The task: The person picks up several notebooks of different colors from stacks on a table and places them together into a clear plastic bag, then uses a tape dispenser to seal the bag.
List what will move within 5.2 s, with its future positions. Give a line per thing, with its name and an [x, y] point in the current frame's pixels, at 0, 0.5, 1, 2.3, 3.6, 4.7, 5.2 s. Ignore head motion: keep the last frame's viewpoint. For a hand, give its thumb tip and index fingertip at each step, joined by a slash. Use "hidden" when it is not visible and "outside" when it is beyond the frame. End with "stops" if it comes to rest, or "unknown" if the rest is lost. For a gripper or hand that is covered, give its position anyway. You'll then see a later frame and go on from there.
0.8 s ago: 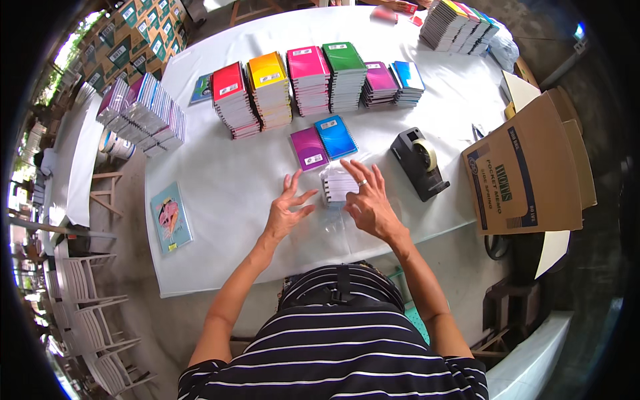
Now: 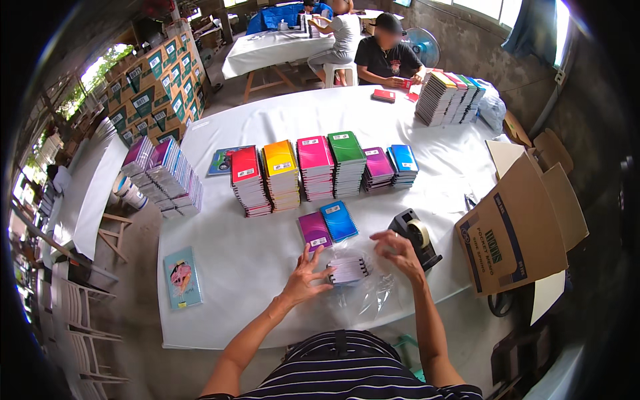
left hand: [330, 288]/[336, 271] [334, 289]/[338, 269] [332, 290]/[334, 269] [333, 288]/[334, 270] [336, 284]/[343, 267] [338, 283]/[341, 269] [342, 270]/[348, 256]
right hand: [377, 257]/[376, 251] [358, 287]/[354, 265] [359, 291]/[355, 263] [354, 291]/[351, 270] [365, 251]/[352, 246] [355, 282]/[352, 272] [354, 268]/[355, 265]

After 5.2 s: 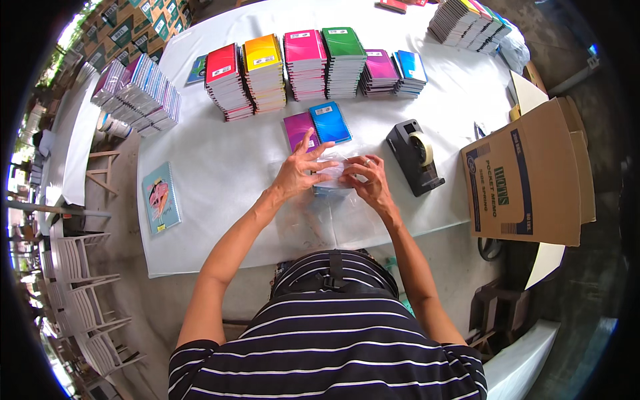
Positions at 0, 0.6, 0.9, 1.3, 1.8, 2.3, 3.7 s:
bundle of small spiral notebooks in clear plastic bag: [333, 177] [335, 176] [335, 178] [337, 180] [337, 182] [334, 182] [343, 186]
strip of clear tape: hidden hidden hidden hidden hidden [440, 178] [341, 195]
left hand: [329, 180]/[337, 164] [332, 173]/[337, 149] [327, 177]/[336, 171] [321, 195]/[338, 168] [318, 196]/[342, 174] [314, 194]/[335, 175] [332, 195]/[346, 170]
right hand: [344, 179]/[344, 174] [345, 173]/[350, 157] [346, 178]/[341, 169] [348, 181]/[339, 172] [421, 166]/[421, 158] [447, 187]/[443, 188] [339, 196]/[337, 204]

